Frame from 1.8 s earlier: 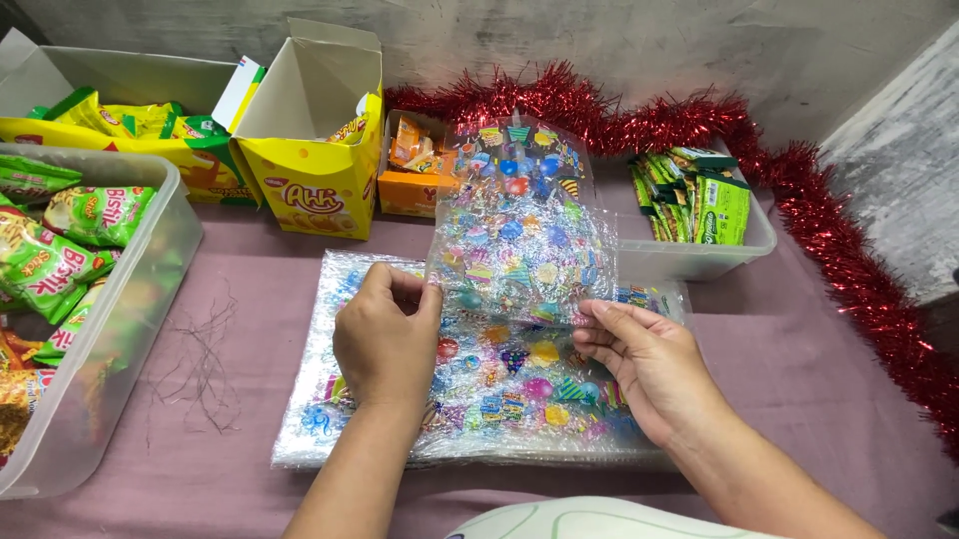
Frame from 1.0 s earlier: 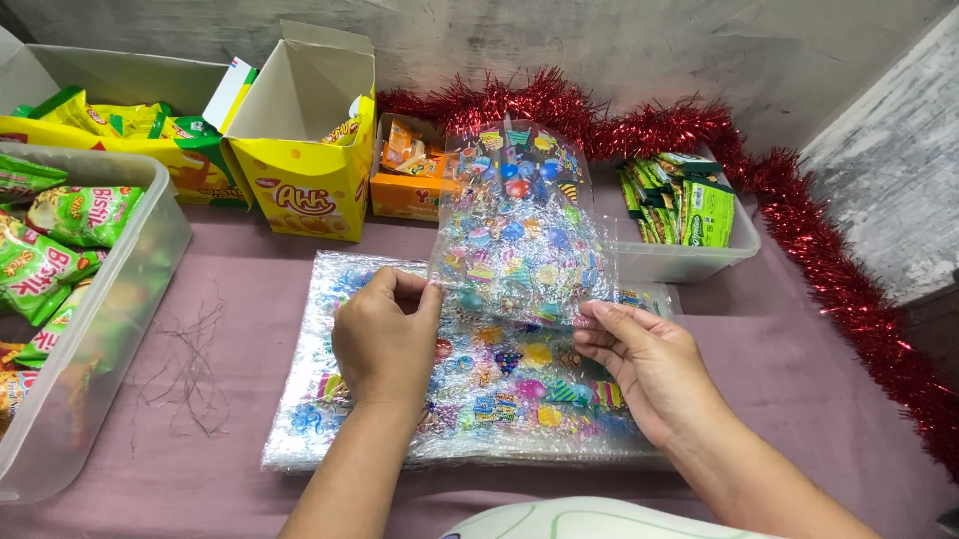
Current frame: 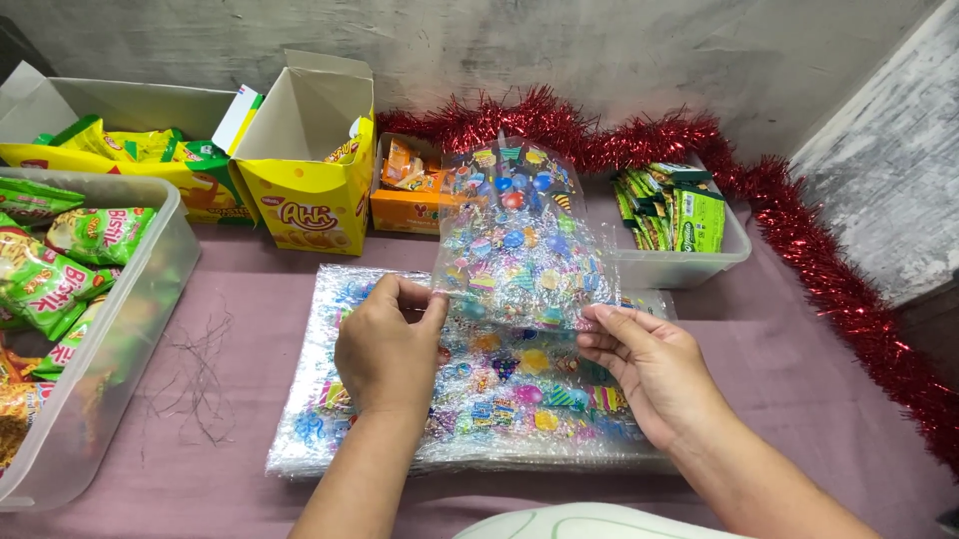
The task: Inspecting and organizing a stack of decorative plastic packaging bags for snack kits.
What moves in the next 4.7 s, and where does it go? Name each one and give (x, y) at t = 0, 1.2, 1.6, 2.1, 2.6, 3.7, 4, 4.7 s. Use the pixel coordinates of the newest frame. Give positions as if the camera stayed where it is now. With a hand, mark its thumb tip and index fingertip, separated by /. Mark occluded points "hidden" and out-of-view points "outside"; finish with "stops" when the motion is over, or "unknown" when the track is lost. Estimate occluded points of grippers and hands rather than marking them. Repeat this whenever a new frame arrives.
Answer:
left hand: (437, 292)/(432, 312) (441, 307)/(419, 283) (440, 305)/(431, 311) (434, 303)/(424, 311) (434, 326)/(419, 333) (444, 323)/(431, 326) (446, 324)/(429, 338) (437, 330)/(420, 339)
right hand: (602, 311)/(590, 312) (595, 299)/(596, 280) (599, 305)/(600, 288) (585, 321)/(577, 307) (581, 314)/(572, 299) (603, 325)/(590, 304) (601, 325)/(590, 306) (595, 320)/(586, 295)

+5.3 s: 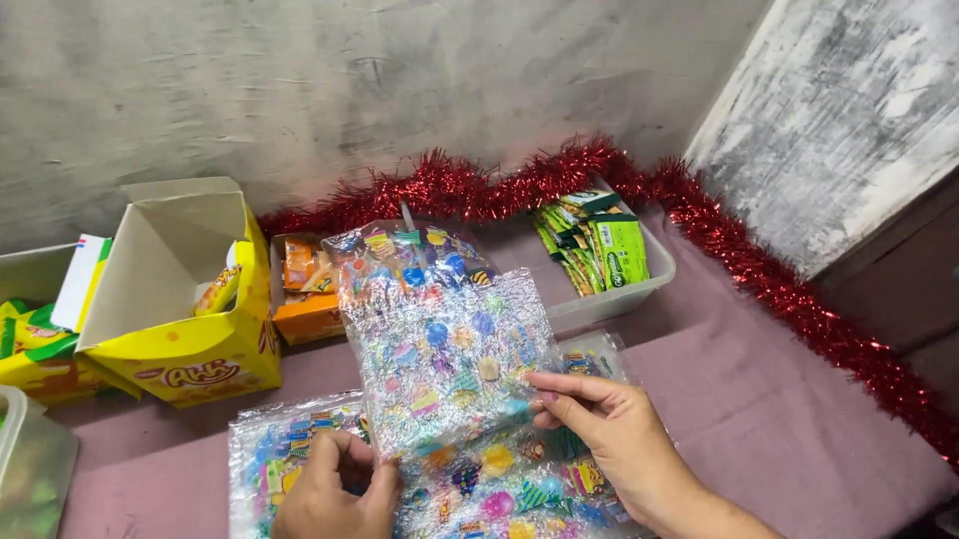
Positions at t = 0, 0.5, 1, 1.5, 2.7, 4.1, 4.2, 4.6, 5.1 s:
left hand: (396, 460)/(373, 471) (370, 435)/(372, 433) (376, 450)/(343, 405) (374, 429)/(367, 475) (375, 441)/(369, 466) (381, 452)/(364, 484) (382, 449)/(360, 484) (368, 456)/(347, 488) (344, 435)/(338, 464)
right hand: (547, 399)/(531, 374) (533, 396)/(521, 372) (549, 398)/(536, 379) (546, 403)/(537, 385) (550, 410)/(536, 390) (540, 412)/(530, 394) (539, 412)/(528, 396) (533, 413)/(521, 395) (524, 415)/(512, 404)

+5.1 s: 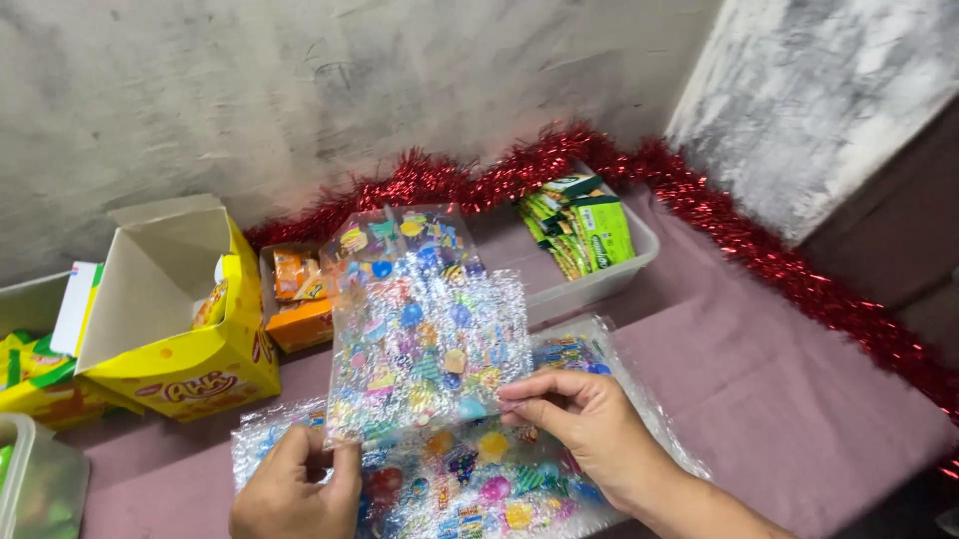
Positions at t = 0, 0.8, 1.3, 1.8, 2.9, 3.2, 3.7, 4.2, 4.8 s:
clear plastic bag with colorful party print: (421, 325) (486, 341) (480, 344) (476, 354) (521, 345) (523, 352) (538, 348) (529, 348) (527, 355)
left hand: (342, 437)/(338, 465) (401, 441)/(381, 435) (399, 429)/(397, 417) (404, 447)/(387, 453) (427, 436)/(412, 440) (430, 441)/(427, 426) (442, 445)/(433, 428) (429, 438)/(411, 440) (426, 444)/(413, 453)
right hand: (515, 403)/(503, 393) (573, 445)/(567, 432) (566, 447)/(564, 416) (575, 441)/(604, 404) (608, 453)/(598, 453) (611, 453)/(601, 450) (625, 447)/(615, 448) (617, 454)/(607, 451) (613, 456)/(602, 457)

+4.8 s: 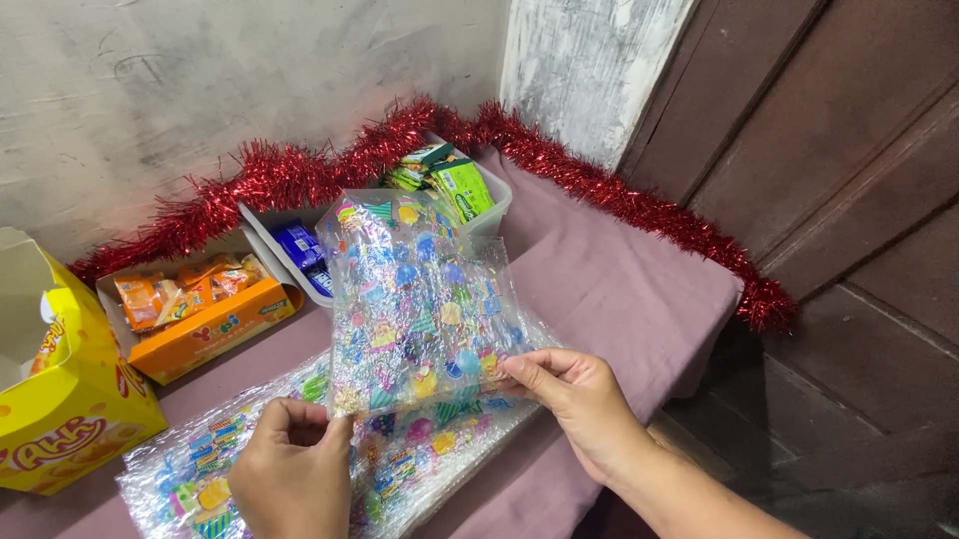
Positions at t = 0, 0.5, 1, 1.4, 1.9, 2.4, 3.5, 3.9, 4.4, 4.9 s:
clear plastic bag with colorful party print: (418, 305) (423, 306) (421, 303) (422, 302) (414, 300) (414, 300) (421, 298) (422, 286) (411, 302) (413, 297)
left hand: (345, 417)/(333, 428) (349, 401)/(343, 390) (347, 402)/(324, 395) (349, 409)/(329, 390) (344, 404)/(318, 411) (342, 400)/(333, 413) (354, 395)/(344, 407) (346, 395)/(337, 406) (338, 413)/(317, 413) (345, 404)/(329, 418)
right hand: (508, 364)/(501, 369) (509, 360)/(503, 366) (510, 359)/(501, 363) (511, 355)/(505, 359) (504, 355)/(497, 360) (503, 352)/(493, 361) (506, 355)/(501, 357) (499, 358)/(490, 342) (487, 370)/(476, 369) (488, 362)/(479, 363)

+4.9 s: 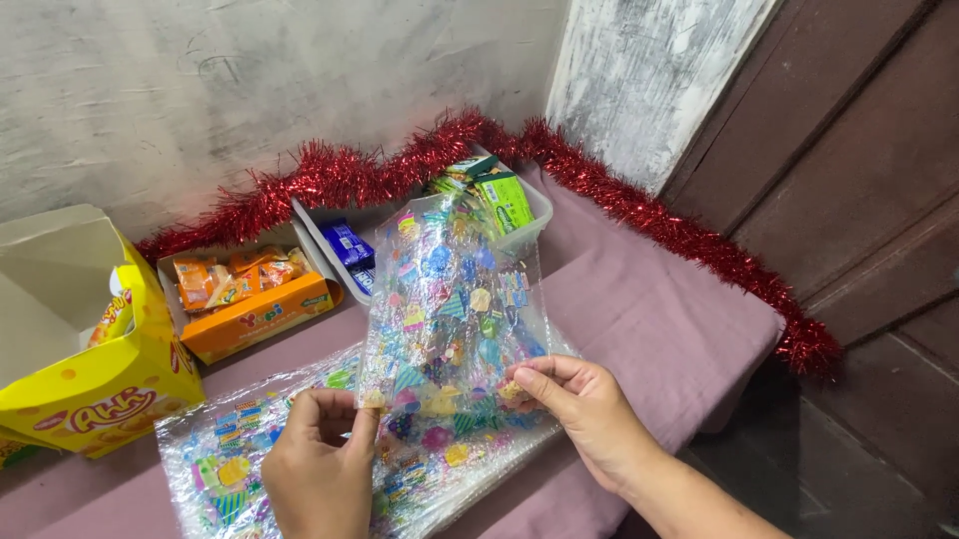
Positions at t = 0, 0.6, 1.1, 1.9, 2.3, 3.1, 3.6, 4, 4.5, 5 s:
clear plastic bag with colorful party print: (450, 304) (448, 306) (450, 305) (469, 273) (455, 273) (453, 260) (440, 261) (447, 267) (462, 267) (459, 284)
left hand: (375, 402)/(359, 414) (369, 393)/(366, 403) (368, 403)/(361, 404) (397, 361)/(390, 373) (394, 367)/(386, 377) (388, 356)/(378, 362) (375, 362)/(364, 373) (377, 368)/(381, 376) (389, 364)/(375, 369) (397, 392)/(386, 349)
right hand: (518, 376)/(508, 376) (515, 377)/(505, 374) (514, 375)/(505, 376) (528, 336)/(516, 340) (516, 337)/(504, 340) (512, 330)/(502, 336) (511, 325)/(501, 325) (519, 327)/(507, 332) (533, 327)/(519, 336) (542, 322)/(527, 328)

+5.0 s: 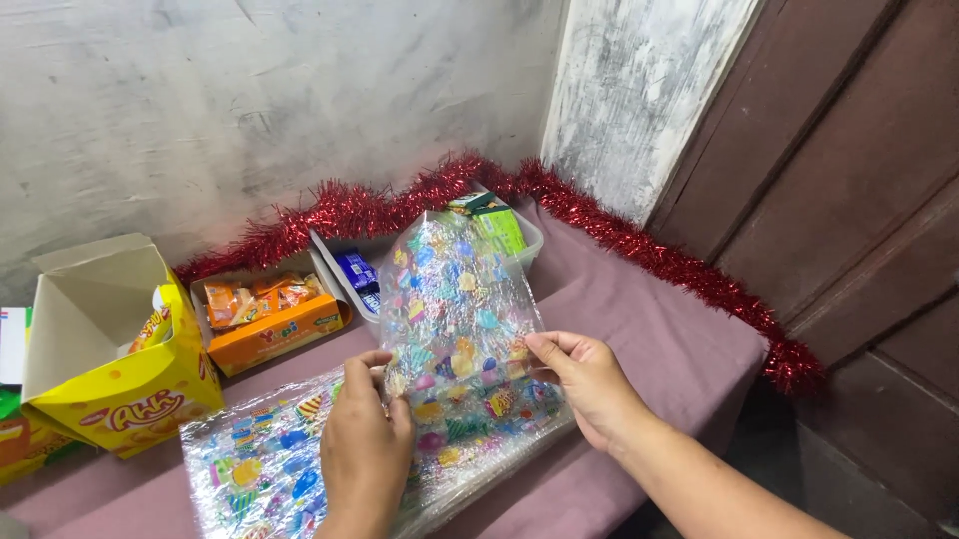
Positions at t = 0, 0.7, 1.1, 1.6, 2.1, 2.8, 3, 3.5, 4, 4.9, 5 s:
clear plastic bag with colorful party print: (454, 304) (449, 318) (448, 315) (446, 299) (420, 300) (435, 311) (431, 318) (421, 325) (403, 329) (434, 331) (447, 324)
left hand: (397, 402)/(387, 362) (385, 388)/(357, 349) (381, 385)/(377, 401) (397, 387)/(396, 391) (362, 383)/(350, 381) (369, 396)/(356, 380) (368, 409)/(350, 358) (354, 413)/(345, 392) (354, 417)/(331, 399) (365, 423)/(341, 379) (383, 406)/(354, 373)
right hand: (529, 339)/(516, 345) (533, 341)/(518, 347) (531, 347)/(517, 352) (524, 352)/(516, 340) (504, 341)/(489, 338) (501, 361)/(494, 357) (500, 368)/(499, 364) (488, 393)/(520, 299) (473, 389)/(464, 355) (517, 380)/(502, 345) (530, 369)/(516, 343)

